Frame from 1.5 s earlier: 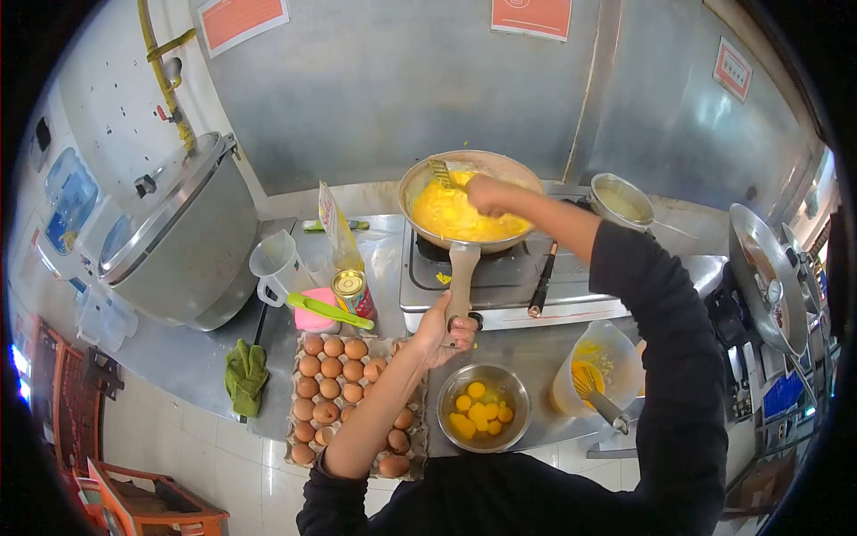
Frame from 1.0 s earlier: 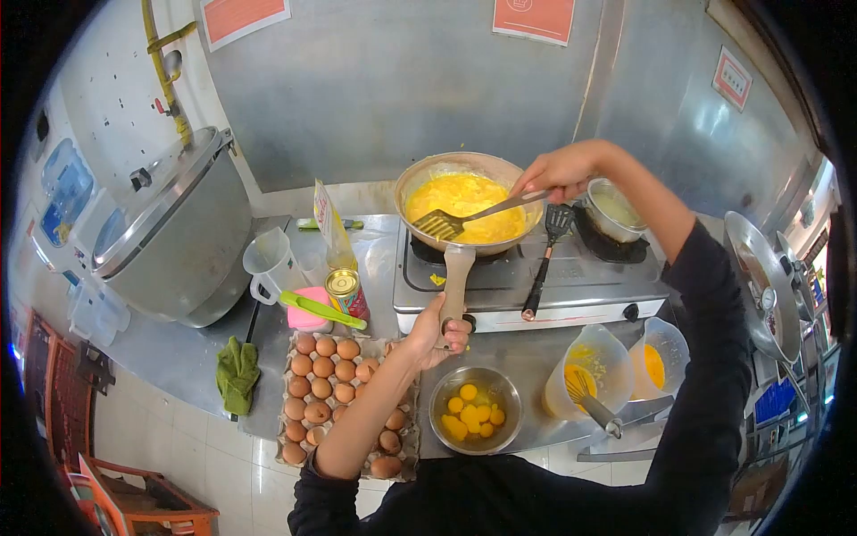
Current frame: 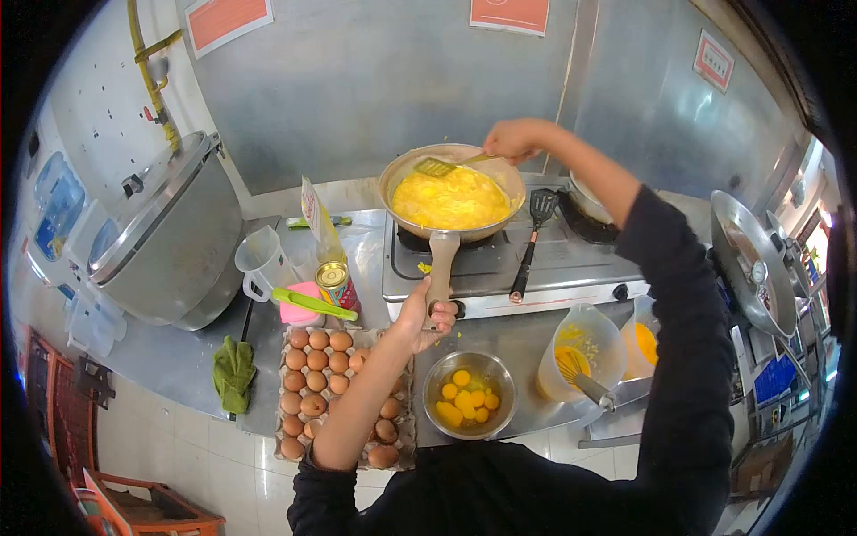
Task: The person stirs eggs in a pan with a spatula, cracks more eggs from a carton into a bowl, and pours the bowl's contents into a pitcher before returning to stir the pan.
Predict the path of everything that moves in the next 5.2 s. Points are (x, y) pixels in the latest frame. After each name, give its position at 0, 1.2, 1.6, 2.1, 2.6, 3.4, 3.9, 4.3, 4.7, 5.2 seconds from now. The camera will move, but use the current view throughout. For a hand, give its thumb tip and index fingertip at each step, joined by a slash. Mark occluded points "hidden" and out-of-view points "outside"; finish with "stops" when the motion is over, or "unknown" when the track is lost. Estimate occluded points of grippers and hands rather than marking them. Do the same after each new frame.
grey slotted spatula: (459, 163) (455, 171) (487, 213) (455, 176) (501, 205) (460, 169) (466, 193) (508, 192) (470, 204) (474, 193)
right hand: (499, 164)/(499, 165) (499, 161)/(493, 169) (537, 186)/(524, 191) (471, 173)/(475, 172) (546, 175)/(538, 178) (490, 158)/(492, 155) (503, 193)/(488, 191) (570, 169)/(555, 167) (520, 203)/(504, 198) (505, 199)/(503, 199)

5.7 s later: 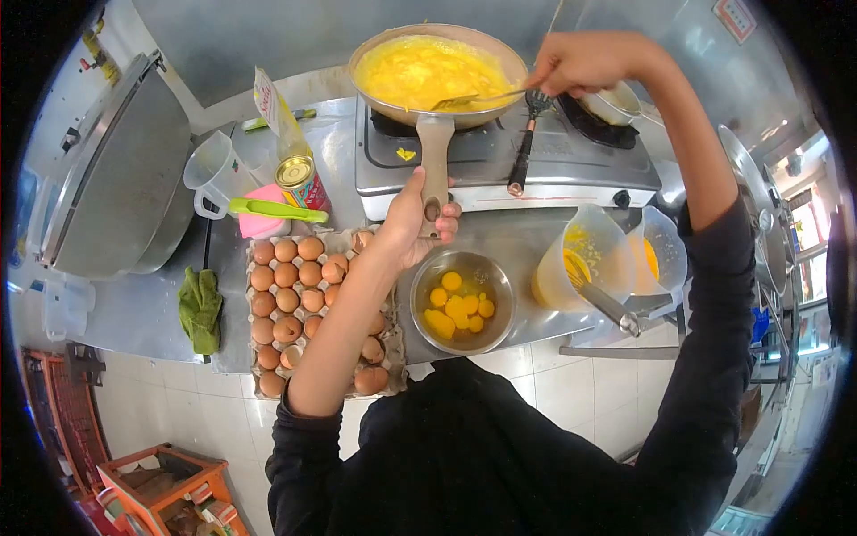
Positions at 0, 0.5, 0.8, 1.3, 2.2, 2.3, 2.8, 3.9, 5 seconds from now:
grey slotted spatula: (482, 98) (430, 65) (490, 70) (437, 80) (489, 90) (461, 89) (452, 64) (467, 100) (467, 100)
brown egg: (287, 299) (287, 299) (287, 299) (287, 299) (287, 299) (287, 299) (287, 299) (287, 299) (413, 309)
left hand: (423, 170)/(452, 187) (421, 166)/(452, 185) (421, 167)/(450, 184) (418, 169)/(443, 187) (415, 169)/(444, 189) (417, 169)/(444, 190) (411, 170)/(442, 189) (225, 367)/(210, 345) (278, 288)/(276, 260)
right hand: (556, 95)/(537, 91) (452, 72)/(458, 71) (515, 64)/(521, 64) (472, 51)/(489, 50) (519, 77)/(537, 74) (497, 88)/(514, 78) (476, 74)/(479, 74) (291, 347)/(277, 334) (412, 311)/(402, 302)

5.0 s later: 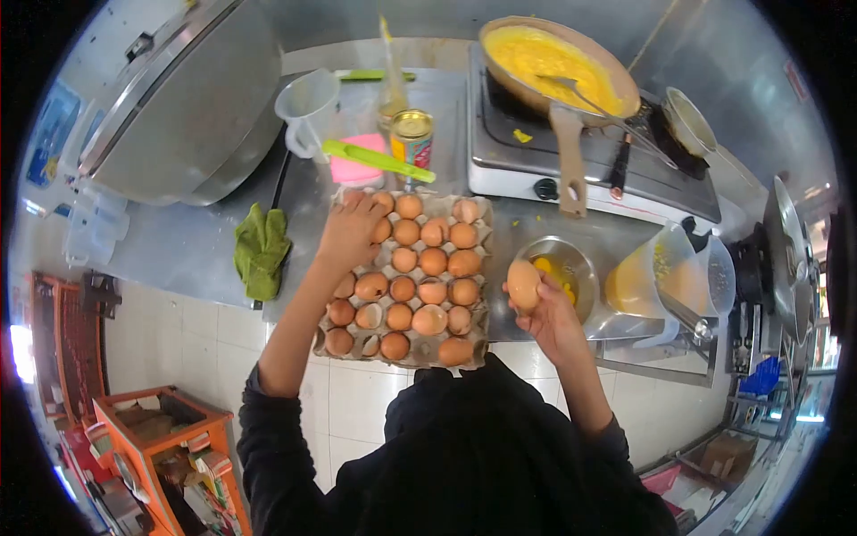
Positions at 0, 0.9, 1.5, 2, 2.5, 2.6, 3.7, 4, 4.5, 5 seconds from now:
brown egg: (524, 284) (590, 279) (582, 270) (437, 250) (375, 256) stops
brown egg: (379, 229) (559, 274) (560, 256) (395, 256) (332, 298) (344, 296) (562, 266) (559, 268) (409, 280) (474, 291)
brown egg: (382, 202) (382, 202) (382, 202) (382, 202) (378, 203) (379, 200) (577, 275) (578, 277) (431, 230) (380, 225)
left hand: (374, 240)/(380, 209) (561, 263)/(572, 261) (590, 278)/(580, 248) (432, 269)/(408, 239) (313, 294)/(324, 280) (324, 292)/(336, 279) (587, 288)/(587, 261) (580, 283)/(586, 258) (447, 273)/(416, 250) (466, 302)/(466, 272)
right hand: (541, 283)/(525, 274) (599, 296)/(618, 268) (601, 286)/(606, 260) (448, 267)/(443, 240) (380, 209)/(376, 190) (381, 208)/(380, 187) (603, 281)/(594, 273) (591, 303)/(595, 268) (434, 244)/(442, 213) (487, 302)/(465, 287)

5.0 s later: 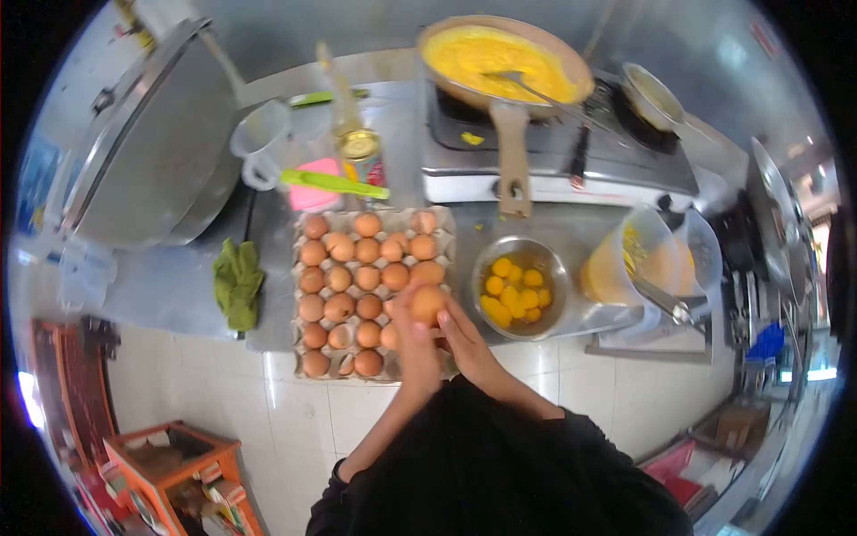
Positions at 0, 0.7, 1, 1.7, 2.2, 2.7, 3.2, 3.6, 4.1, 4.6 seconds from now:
brown egg: (428, 304) (569, 302) (531, 283) (544, 276) (504, 274) (340, 222) stops
brown egg: (367, 224) (367, 224) (367, 224) (367, 224) (367, 224) (367, 224) (367, 226) (397, 224) (580, 310) (572, 292)
left hand: (412, 318)/(415, 286) (500, 280)/(494, 243) (539, 291)/(542, 264) (538, 292)/(553, 258) (493, 288)/(496, 232) (291, 287)/(284, 270) (339, 230)/(337, 199) (350, 229)/(348, 197) (489, 293)/(494, 262) (493, 289)/(507, 248)
right hand: (440, 314)/(421, 301) (561, 311)/(578, 280) (549, 273)/(537, 276) (546, 295)/(554, 262) (503, 296)/(509, 256) (359, 221)/(354, 211) (365, 227)/(363, 225) (394, 236)/(386, 209) (583, 313)/(580, 295) (570, 308)/(579, 279)

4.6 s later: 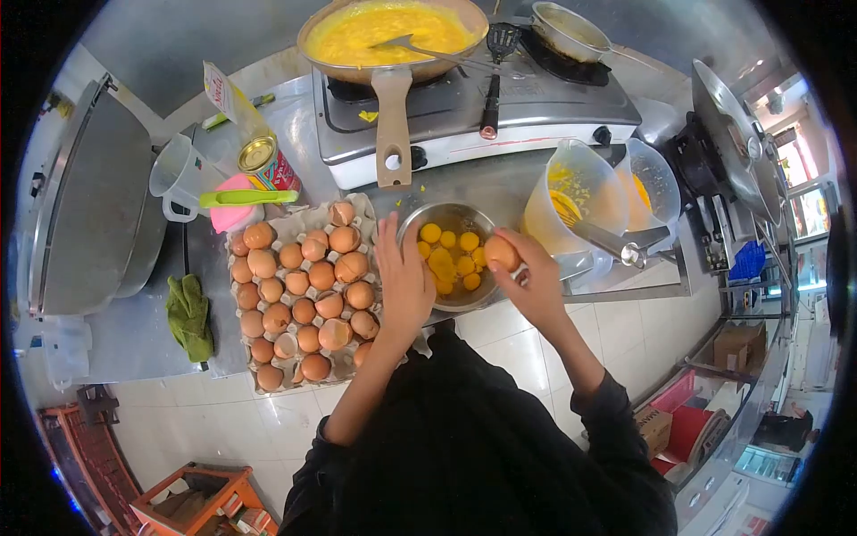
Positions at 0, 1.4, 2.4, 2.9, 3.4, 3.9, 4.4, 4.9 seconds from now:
brown egg: (502, 252) (473, 256) (469, 244) (462, 251) (473, 249) (428, 239) (284, 229) (288, 226)
left hand: (411, 267)/(413, 222) (478, 281)/(475, 241) (444, 254)/(441, 226) (458, 273)/(459, 232) (466, 276)/(473, 229) (411, 268)/(395, 224) (237, 306)/(232, 292) (258, 309)/(255, 294)
right hand: (497, 271)/(502, 237) (471, 264)/(470, 246) (470, 248)/(469, 237) (467, 269)/(465, 236) (480, 271)/(478, 231) (423, 262)/(415, 223) (273, 250)/(281, 228) (452, 300)/(453, 273)

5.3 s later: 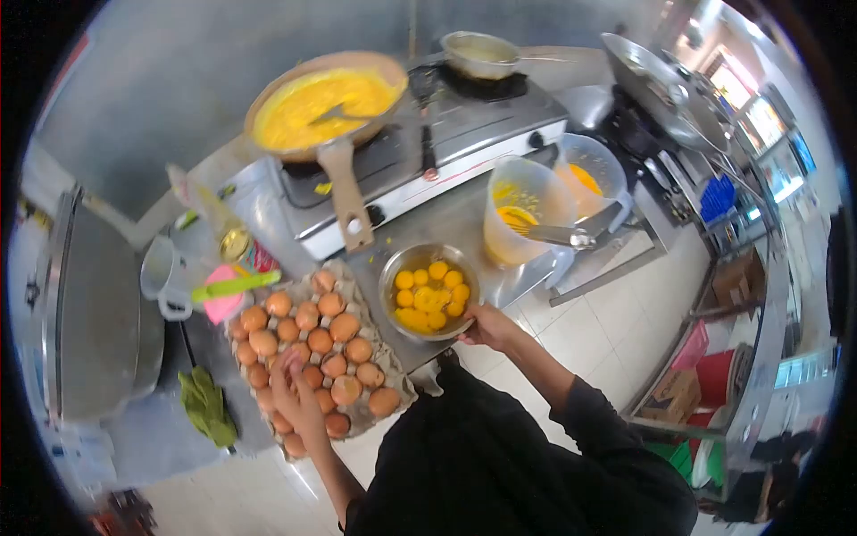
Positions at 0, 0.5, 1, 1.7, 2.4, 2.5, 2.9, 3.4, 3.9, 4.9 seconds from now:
steel mixing bowl: (428, 291) (522, 347) (657, 215) (577, 130) (573, 132) (571, 134) (568, 130) (570, 130) (562, 135) (561, 138)
left hand: (294, 366)/(290, 352) (302, 335)/(307, 325) (375, 293)/(366, 275) (367, 333)/(354, 320) (368, 332)/(355, 318) (369, 332)/(356, 320) (370, 327)/(359, 315) (417, 281)/(416, 265) (460, 247)/(461, 230) (524, 195)/(533, 177)
right hand: (465, 307)/(458, 308) (552, 373)/(542, 362) (686, 256)/(676, 249) (617, 144)/(605, 132) (615, 146)/(599, 124) (614, 149)/(597, 130) (612, 144)/(595, 122) (615, 142)/(597, 120) (609, 145)/(587, 117) (606, 144)/(581, 113)

